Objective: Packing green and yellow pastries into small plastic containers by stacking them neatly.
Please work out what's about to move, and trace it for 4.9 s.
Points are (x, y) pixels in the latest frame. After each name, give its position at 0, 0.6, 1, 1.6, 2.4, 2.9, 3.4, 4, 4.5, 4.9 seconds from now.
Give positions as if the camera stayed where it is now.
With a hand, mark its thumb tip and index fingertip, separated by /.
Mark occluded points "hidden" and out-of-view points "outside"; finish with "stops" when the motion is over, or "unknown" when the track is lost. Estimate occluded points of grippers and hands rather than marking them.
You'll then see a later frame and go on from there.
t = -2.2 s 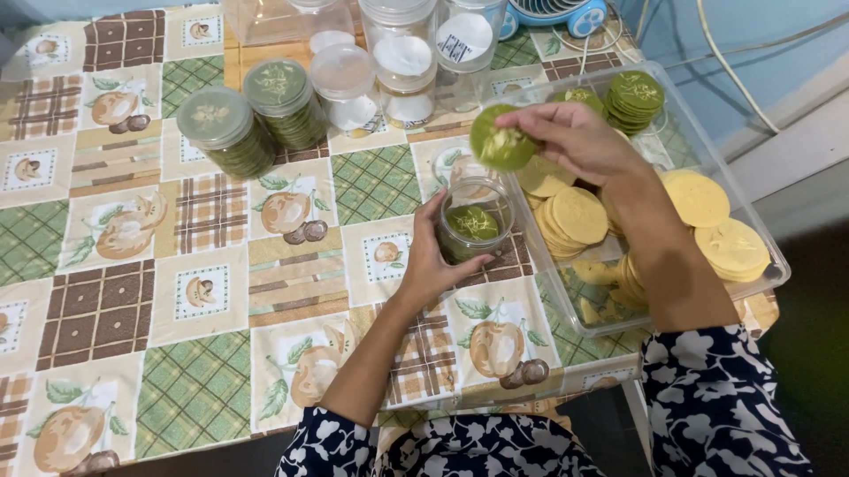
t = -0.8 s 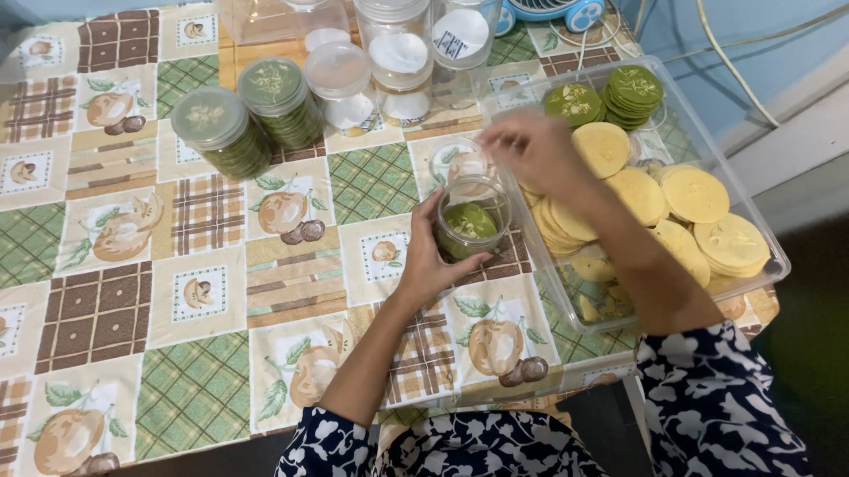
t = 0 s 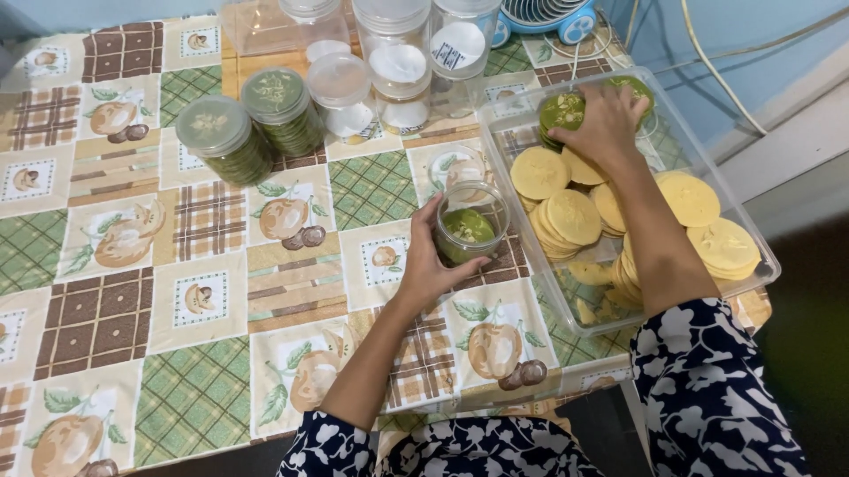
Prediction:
round green pastry: (565, 111) (567, 107) (573, 97) (469, 205) (462, 224) (466, 229) (466, 229) (466, 229) (466, 229) hidden
round green pastry: hidden hidden hidden (564, 116) (564, 116) (564, 116) (564, 116) (572, 112) (502, 146) (469, 216)
right hand: (544, 130)/(576, 88) (549, 134)/(568, 103) (584, 91)/(579, 75) (474, 203)/(473, 186) (459, 228)/(456, 216) (521, 108)/(523, 100) (542, 136)/(574, 93) (568, 112)/(575, 98) (523, 130)/(518, 114) (467, 203)/(461, 198)

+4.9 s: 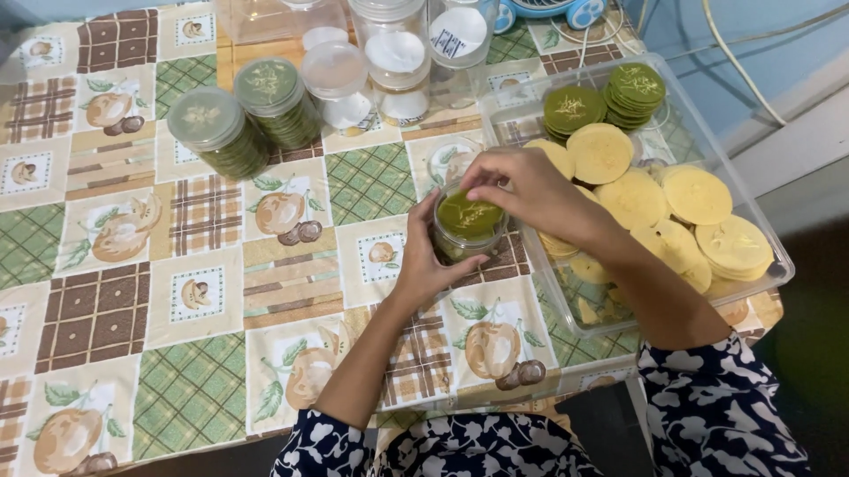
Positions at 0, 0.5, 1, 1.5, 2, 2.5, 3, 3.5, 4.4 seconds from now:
round green pastry: (573, 107) (573, 107) (573, 107) (573, 107) (573, 107) (577, 105) (495, 165) (469, 219) (466, 227)
right hand: (469, 197)/(463, 191) (459, 215)/(458, 210) (461, 207)/(461, 212) (557, 107)/(576, 78) (555, 129)/(592, 84) (581, 104)/(581, 86) (502, 155)/(497, 130) (459, 217)/(453, 205) (470, 226)/(462, 226)

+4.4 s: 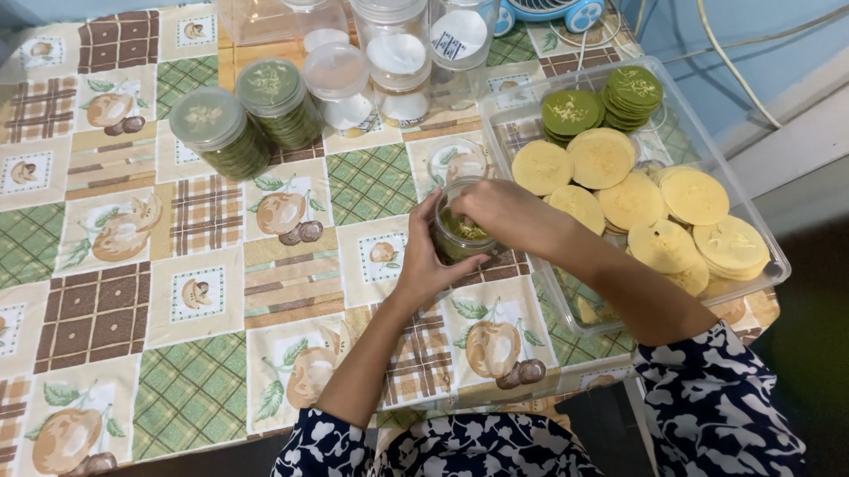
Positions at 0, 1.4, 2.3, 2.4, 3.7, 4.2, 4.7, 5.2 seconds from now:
round green pastry: (570, 110) (573, 102) (483, 171) (472, 196) (469, 224) stops
right hand: (469, 225)/(462, 225) (565, 131)/(579, 98) (503, 151)/(500, 129) (486, 183)/(480, 166) (536, 108)/(533, 98) (550, 135)/(580, 91) (551, 138)/(579, 77) (562, 122)/(574, 102)

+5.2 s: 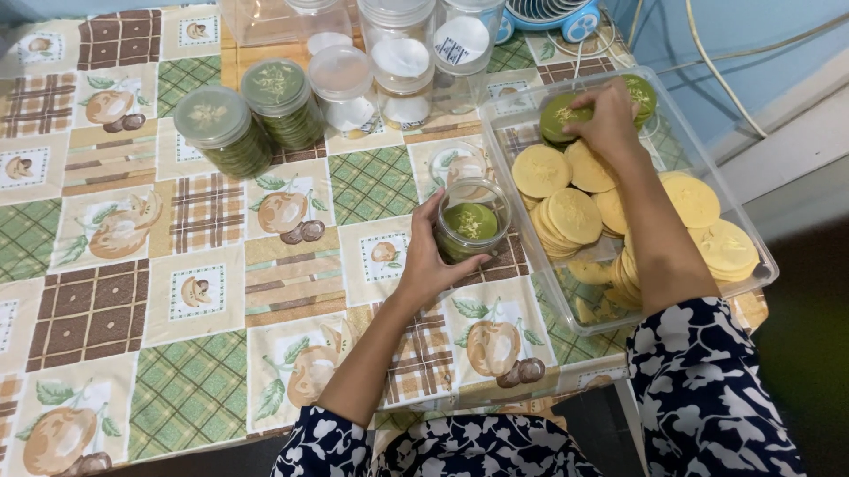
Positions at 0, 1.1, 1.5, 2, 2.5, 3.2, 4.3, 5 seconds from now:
round green pastry: (566, 117) (511, 141) (511, 141) (522, 142) (524, 93) (471, 219) stops
right hand: (557, 128)/(569, 110) (511, 154)/(526, 136) (504, 155)/(526, 141) (521, 134)/(523, 126) (545, 69)/(550, 56) (475, 203)/(471, 198) (559, 104)/(567, 85) (547, 140)/(569, 103)

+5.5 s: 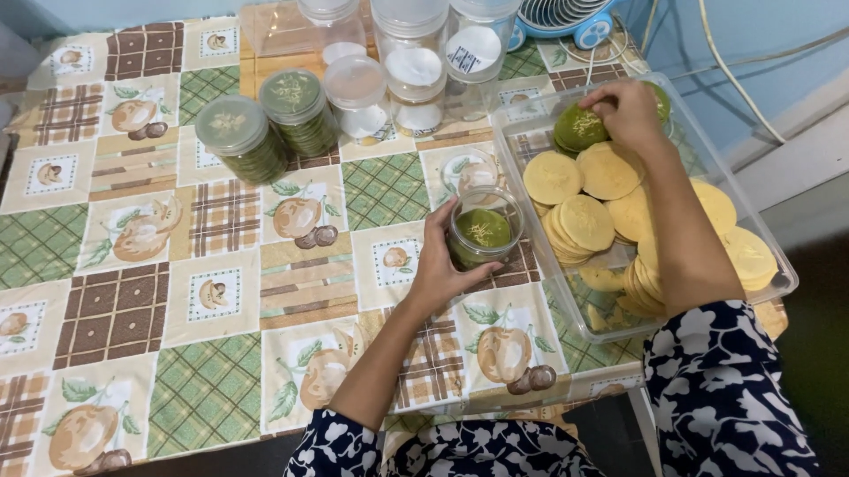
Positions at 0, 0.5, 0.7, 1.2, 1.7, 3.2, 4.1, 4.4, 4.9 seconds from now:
round green pastry: (582, 125) (512, 166) (490, 203) (483, 226) (480, 230) (480, 230) (480, 230) hidden hidden
round green pastry: hidden hidden (580, 125) (580, 125) (580, 125) (574, 123) (483, 202) (482, 226) (481, 214)
left hand: (500, 271)/(452, 201) (498, 272)/(448, 202) (495, 271)/(447, 202) (496, 271)/(447, 199) (497, 273)/(448, 200) (497, 269)/(450, 199) (495, 273)/(446, 202) (495, 272)/(445, 200) (496, 267)/(465, 215)
right hand: (592, 107)/(580, 105) (519, 155)/(515, 143) (495, 193)/(490, 188) (483, 220)/(479, 220) (497, 204)/(489, 211) (564, 137)/(573, 124) (495, 187)/(485, 186) (484, 212)/(478, 214) (538, 149)/(536, 136)

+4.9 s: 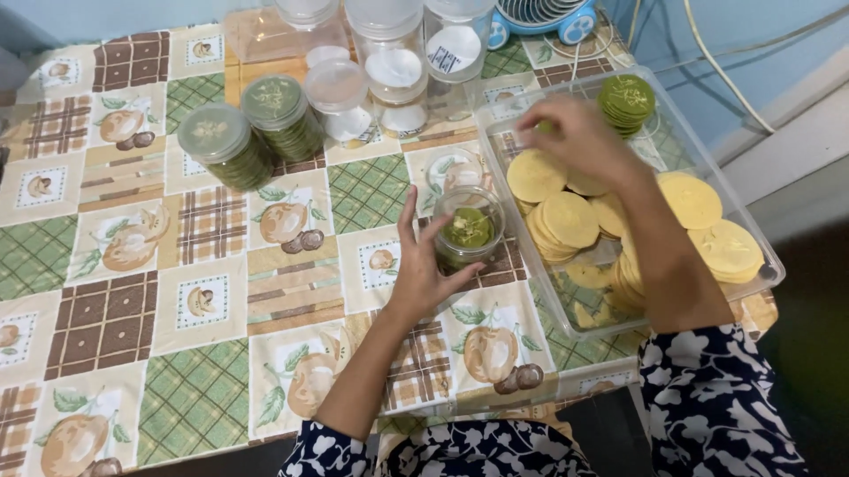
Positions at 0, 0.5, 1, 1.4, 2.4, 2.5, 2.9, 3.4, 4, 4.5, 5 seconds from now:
round green pastry: (561, 123) (561, 123) (561, 123) (556, 119) (504, 119) (476, 163) (465, 211) stops
left hand: (485, 268)/(452, 216) (470, 249)/(480, 230) (462, 256)/(474, 239) (466, 252)/(469, 241) (467, 250)/(465, 191) (468, 249)/(460, 185) (469, 249)/(471, 208) (467, 253)/(462, 226) stops
right hand: (524, 148)/(521, 135) (555, 131)/(586, 135) (550, 147)/(581, 107) (552, 145)/(583, 79) (538, 102)/(533, 97) (500, 142)/(494, 137) (466, 200)/(463, 194) (544, 114)/(542, 105) (549, 143)/(576, 101) (557, 137)/(583, 108) (556, 123)/(565, 97)

